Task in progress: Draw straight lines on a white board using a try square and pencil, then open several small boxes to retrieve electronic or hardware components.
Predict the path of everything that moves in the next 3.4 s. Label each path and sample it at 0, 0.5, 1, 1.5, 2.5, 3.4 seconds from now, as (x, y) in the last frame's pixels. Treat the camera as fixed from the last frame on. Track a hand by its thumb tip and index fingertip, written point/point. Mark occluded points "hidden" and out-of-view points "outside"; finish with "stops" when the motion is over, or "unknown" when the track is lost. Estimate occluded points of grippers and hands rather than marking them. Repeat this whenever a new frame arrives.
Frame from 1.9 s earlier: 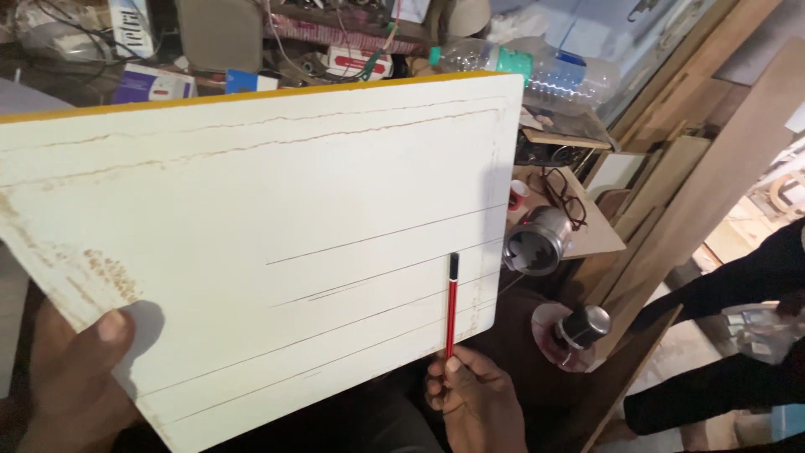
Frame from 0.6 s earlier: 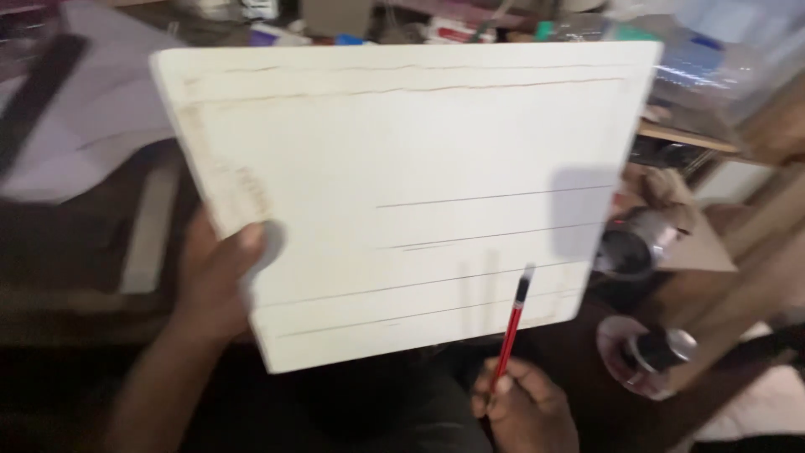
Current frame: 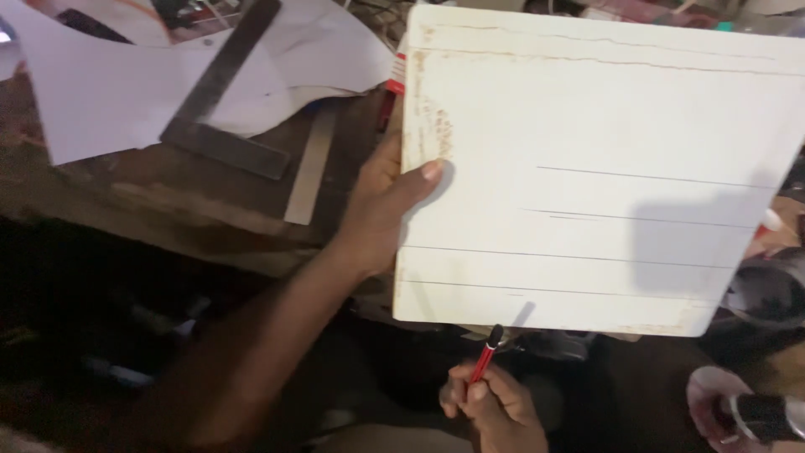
white board with yellow edge: (585, 179) (565, 173) (568, 181) (559, 184) (546, 185) (592, 189)
red pencil with black end: (481, 365) (432, 360) (420, 355) (418, 355) (422, 360) (488, 364)
left hand: (436, 167)/(445, 131) (434, 165)/(444, 138) (437, 172)/(449, 144) (441, 182)/(454, 150) (448, 191)/(457, 169) (452, 193)/(467, 156)
right hand: (476, 379)/(454, 370) (430, 375)/(416, 362) (423, 367)/(407, 336) (424, 353)/(406, 333) (429, 361)/(420, 342) (493, 363)/(482, 351)

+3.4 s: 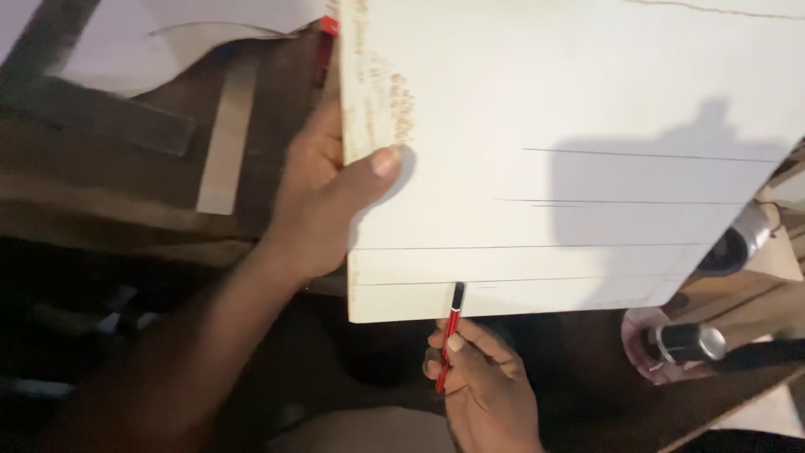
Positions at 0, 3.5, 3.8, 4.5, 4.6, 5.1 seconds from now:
white board with yellow edge: (560, 145) hidden (485, 136) (530, 129) (529, 127) (515, 132)
red pencil with black end: (449, 336) (594, 331) (540, 332) (445, 325) (434, 325) (365, 327)
right hand: (455, 335)/(441, 323) (599, 336)/(579, 320) (542, 332)/(526, 320) (450, 326)/(435, 314) (439, 324)/(425, 313) (371, 328)/(357, 312)

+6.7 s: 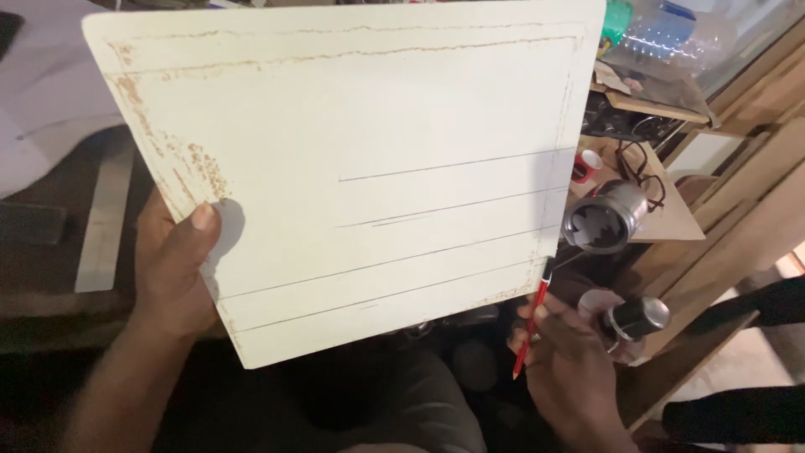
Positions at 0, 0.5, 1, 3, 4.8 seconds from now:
white board with yellow edge: (365, 170) (383, 161) (392, 164) outside outside
red pencil with black end: (532, 317) (458, 347) (453, 350) (398, 356) (419, 365)
left hand: (216, 208)/(238, 161) (216, 191)/(229, 155) (216, 198)/(232, 148) unknown
right hand: (543, 313)/(529, 300) (471, 346)/(458, 332) (461, 347)/(447, 332) (403, 352)/(394, 344) (425, 361)/(411, 355)

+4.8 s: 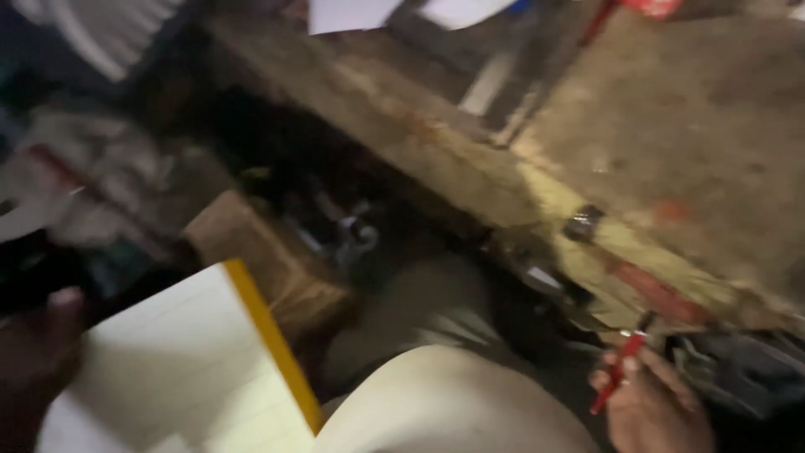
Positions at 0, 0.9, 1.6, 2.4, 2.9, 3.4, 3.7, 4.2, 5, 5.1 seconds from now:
white board with yellow edge: (182, 377) (12, 260) (56, 263) hidden hidden hidden hidden hidden hidden hidden
red pencil with black end: (623, 361) (646, 338) (649, 332) (705, 432) outside outside (779, 207) (719, 111) stops
purple, white and red box: (652, 6) (652, 6) (652, 6) (652, 6) (652, 6) outside outside outside stops
left hand: (53, 297)/(43, 290) outside outside unknown
right hand: (633, 362)/(619, 347) (634, 332)/(633, 329) (637, 324)/(634, 321) (752, 447)/(735, 417) outside outside outside outside outside outside

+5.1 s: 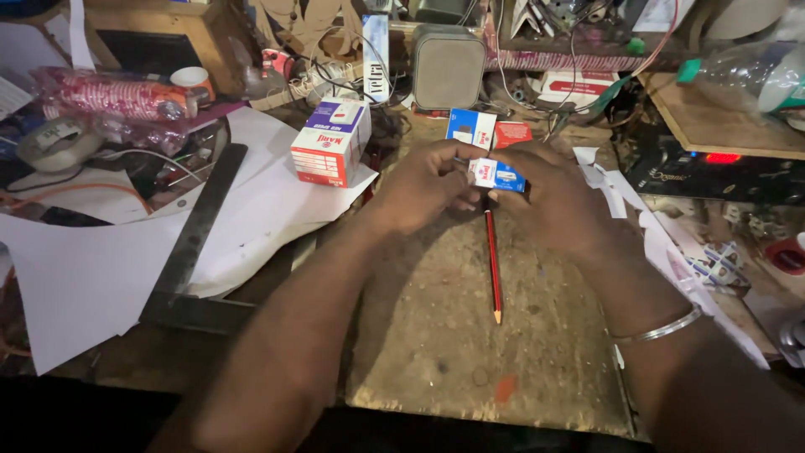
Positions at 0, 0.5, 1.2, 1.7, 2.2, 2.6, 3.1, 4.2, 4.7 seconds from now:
small blue and white box: (496, 176) (493, 187) (501, 184) (505, 186) (505, 183) (511, 178) (502, 183) (523, 167) (504, 177)
small component in plastic wrapper: hidden hidden hidden hidden hidden (464, 175) hidden (455, 175) (483, 210)
left hand: (470, 178)/(486, 162) (473, 187)/(472, 176) (469, 178)/(473, 175) (472, 195)/(485, 179) (474, 170)/(466, 158) (467, 190)/(472, 174) (467, 183)/(466, 190) (429, 155)/(446, 141) (470, 162)/(463, 150)
right hand: (497, 198)/(490, 155) (493, 207)/(482, 163) (498, 200)/(489, 161) (501, 201)/(497, 167) (498, 204)/(498, 166) (503, 195)/(505, 164) (496, 199)/(500, 171) (516, 189)/(526, 158) (491, 200)/(500, 169)

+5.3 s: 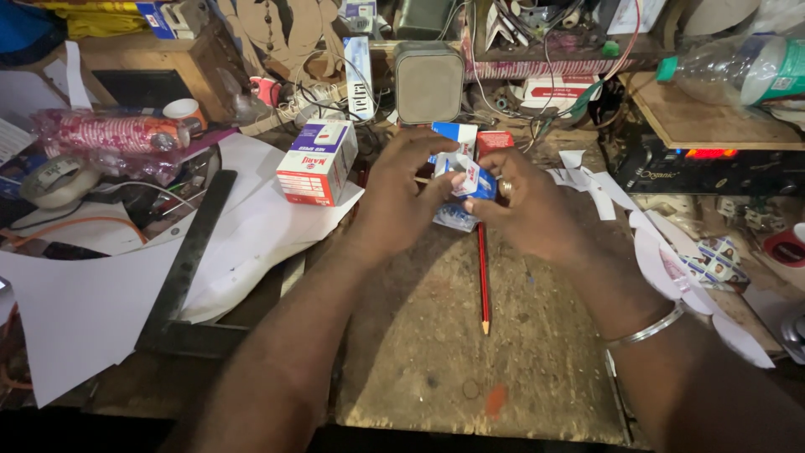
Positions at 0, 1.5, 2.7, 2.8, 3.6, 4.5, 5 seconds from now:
small blue and white box: (469, 177) (572, 115) (755, 274) stops
small red and blue box: (494, 142) (494, 142) (471, 155) (463, 157) (455, 180) (470, 187) (466, 184)
left hand: (456, 174)/(453, 146) (477, 195)/(471, 160) (444, 198)/(444, 185) (448, 188)/(446, 174) (448, 183)/(459, 168) (450, 182)/(445, 163) (452, 196)/(436, 173)
right hand: (467, 207)/(473, 172) (551, 153)/(573, 105) (471, 174)/(490, 136) (466, 177)/(483, 136) (461, 211)/(448, 154) (475, 205)/(465, 161) (474, 191)/(477, 151)

